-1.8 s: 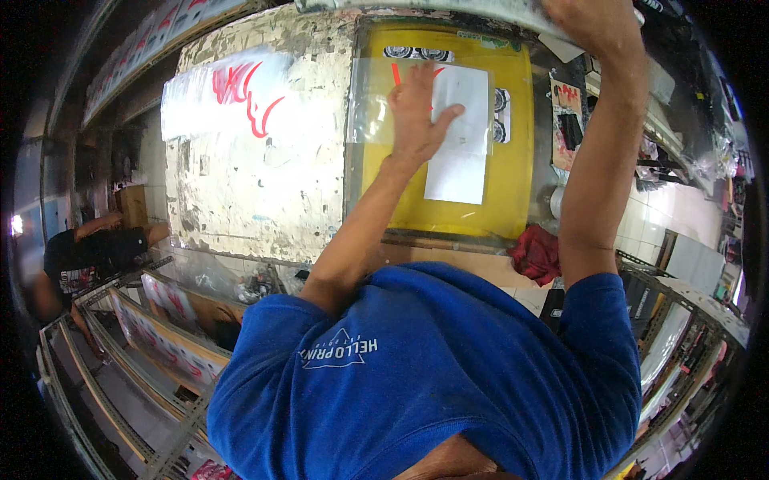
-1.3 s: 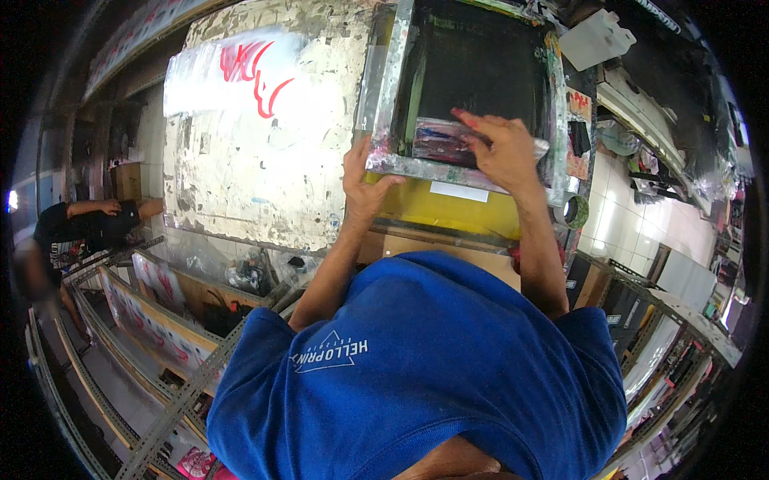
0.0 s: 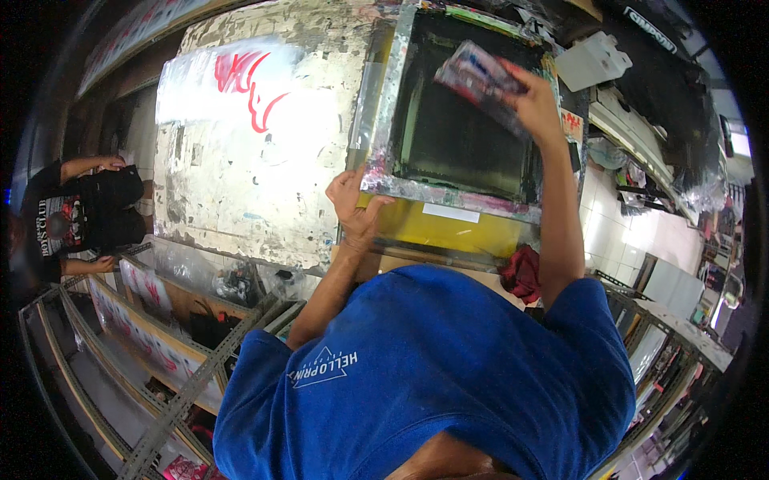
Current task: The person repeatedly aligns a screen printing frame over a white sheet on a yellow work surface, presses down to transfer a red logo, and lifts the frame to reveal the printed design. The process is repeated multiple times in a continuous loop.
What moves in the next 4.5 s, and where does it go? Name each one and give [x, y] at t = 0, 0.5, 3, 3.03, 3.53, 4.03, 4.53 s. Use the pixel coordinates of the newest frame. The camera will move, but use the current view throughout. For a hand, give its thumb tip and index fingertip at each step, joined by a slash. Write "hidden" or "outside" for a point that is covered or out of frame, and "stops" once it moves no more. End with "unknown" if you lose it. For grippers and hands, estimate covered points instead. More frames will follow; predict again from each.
metal screen printing frame: [466, 110] [501, 53] [568, 56] stops
clear plastic bag with red logo: [267, 113] [267, 113] [425, 150] [426, 148] [426, 119] stops
left hand: [388, 195]/[363, 168] [377, 105]/[345, 86] [452, 181]/[449, 147] [452, 179]/[450, 145] [450, 145]/[451, 113] [460, 148]/[459, 114] [463, 144]/[461, 110]
right hand: [498, 91]/[497, 59] [578, 49]/[570, 1] unknown

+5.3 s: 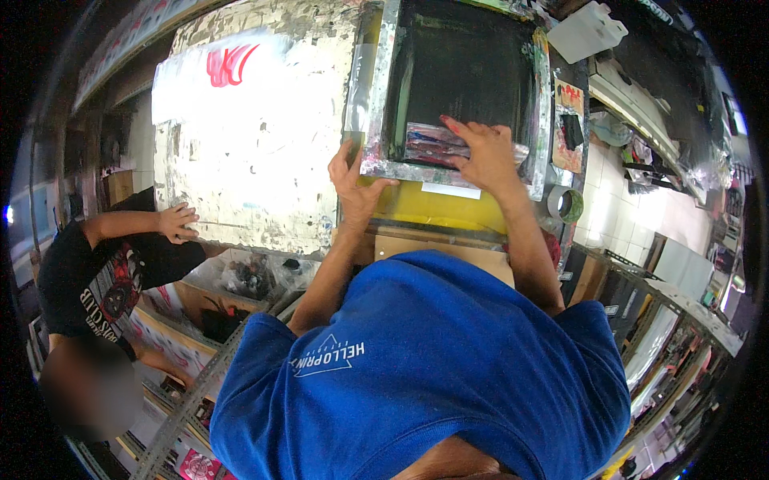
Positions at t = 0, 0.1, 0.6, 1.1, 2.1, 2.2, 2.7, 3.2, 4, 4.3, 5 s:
metal screen printing frame: [459, 90] [459, 90] [452, 94] [463, 88] hidden hidden hidden outside outside outside outside
ink-stained squeegee: [459, 146] [457, 144] [471, 26] [485, 18] hidden hidden hidden outside outside hidden hidden
clear plastic bag with red logo: hidden hidden hidden hidden [420, 96] [422, 97] [388, 82] [242, 150] stops
clear plastic bag with red logo: hidden hidden hidden hidden hidden hidden hidden hidden [306, 85] [405, 113] [421, 93]
left hand: [396, 180]/[364, 145] [393, 182]/[363, 149] [396, 185]/[365, 154] [396, 181]/[364, 153] [374, 124]/[356, 115] [374, 122]/[360, 117] [316, 111]/[321, 117] [208, 177]/[188, 182] [335, 92]/[328, 95] [428, 138]/[416, 108] [458, 128]/[455, 96]
right hand: [453, 153]/[445, 120] [452, 152]/[444, 118] [469, 29]/[462, 3] [487, 19]/outside unknown

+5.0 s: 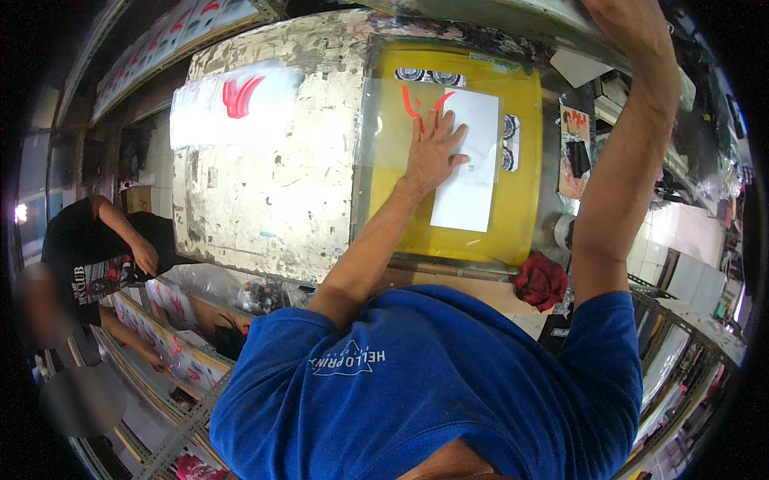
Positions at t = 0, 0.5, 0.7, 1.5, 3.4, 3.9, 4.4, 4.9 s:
metal screen printing frame: [529, 17] [534, 31] [502, 36] [465, 120] hidden hidden [496, 3] outside
ink-stained squeegee: hidden hidden hidden [470, 152] hidden hidden outside outside
clear plastic bag with red logo: [430, 126] [428, 129] [428, 131] hidden [431, 130] [398, 131] [267, 192] [267, 192]
left hand: [467, 160]/[464, 128] [473, 155]/[470, 123] [467, 137]/[433, 90] [405, 217]/[377, 186] [385, 156]/[370, 151] [318, 155]/[318, 155] [260, 158]/[243, 151] [287, 131]/[284, 130]
right hand: outside outside outside [469, 164]/[458, 128] unknown

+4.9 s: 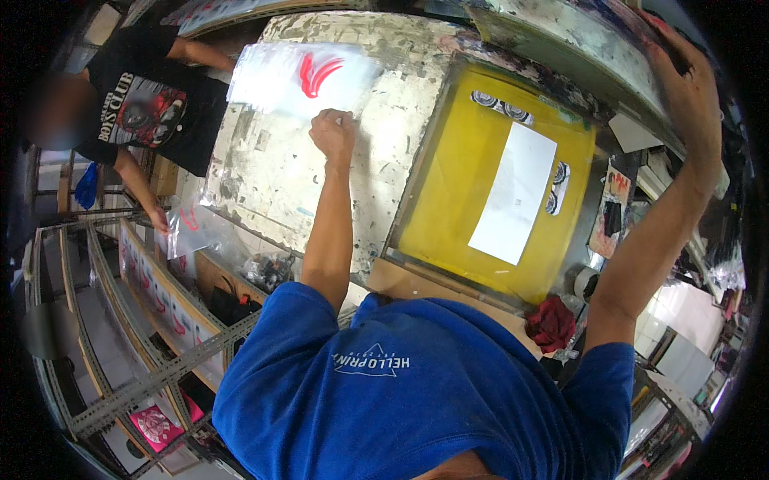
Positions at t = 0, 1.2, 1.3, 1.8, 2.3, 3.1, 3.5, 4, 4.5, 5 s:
metal screen printing frame: [577, 50] [620, 93] [620, 95] [618, 102] [545, 146] [520, 157] [520, 156] [540, 156] [606, 93] [605, 91]
ink-stained squeegee: [643, 24] hidden hidden hidden [554, 157] [537, 130] [551, 74] [545, 170] hidden hidden
clear plastic bag with red logo: [312, 82] [475, 144] [489, 151] [488, 152] hidden hidden hidden hidden [490, 150] [479, 143]
right hand: [653, 49]/[655, 31] [640, 42]/[638, 25] [639, 41]/[637, 24] [640, 41]/[637, 28] [570, 173]/[577, 139] [531, 136]/[532, 105] [546, 77]/[541, 55] [556, 177]/[559, 136] [628, 53]/[627, 23] [634, 42]/[630, 15]

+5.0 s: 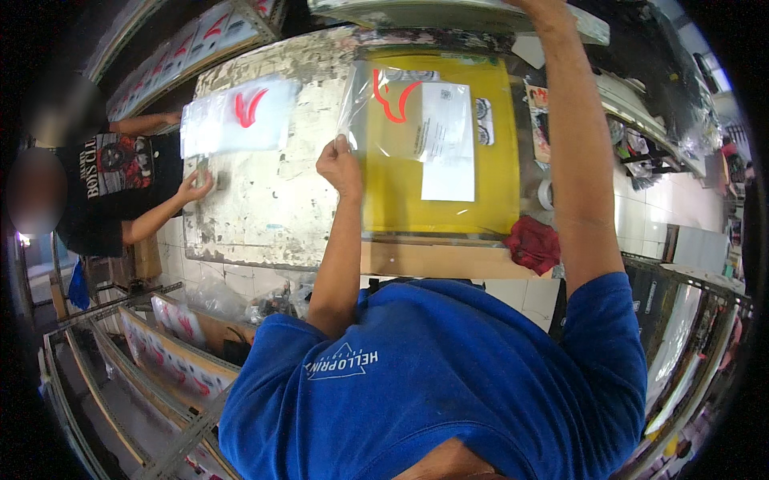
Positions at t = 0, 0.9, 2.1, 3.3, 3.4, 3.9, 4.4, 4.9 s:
metal screen printing frame: [463, 14] outside [480, 6] [444, 77] [440, 97] [444, 111] stops
ink-stained squeegee: hidden outside hidden [448, 84] [445, 116] [452, 133] [448, 38] [441, 95]
clear plastic bag with red logo: [402, 114] [207, 206] hidden hidden hidden hidden hidden hidden
clear plastic bag with red logo: hidden [249, 116] [416, 120] hidden hidden hidden hidden hidden
left hand: [342, 137]/[344, 141] [286, 136]/[281, 134] [457, 147]/[455, 119] [394, 136]/[339, 110] [395, 167]/[359, 141] [397, 195]/[371, 176] [397, 204]/[372, 182] [383, 193]/[360, 174]
right hand: outside outside outside [459, 88]/[455, 58] [457, 117]/[450, 91] [449, 141]/[437, 110] [445, 42]/[435, 24] [453, 100]/[444, 72]

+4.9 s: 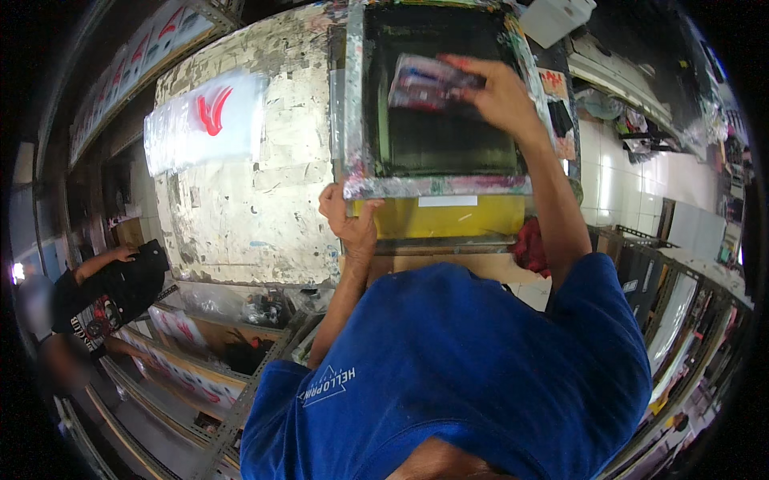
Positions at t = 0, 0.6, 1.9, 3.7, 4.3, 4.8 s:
metal screen printing frame: [442, 102] [356, 21] [364, 37] [496, 3] [500, 7] [449, 3]
ink-stained squeegee: [439, 84] hidden hidden [657, 30] [668, 38] outside
stack of red-logo plastic bags: [205, 120] [205, 120] [205, 120] [225, 114] [248, 113] [298, 124]
left hand: [373, 198]/[346, 179] [229, 461]/[205, 456] [317, 153]/[303, 141] [192, 117]/[146, 117] [210, 122]/[176, 117] [258, 119]/[200, 115]
right hand: [453, 89]/[442, 55] outside outside [666, 45]/[661, 10] [675, 49]/[668, 17] outside

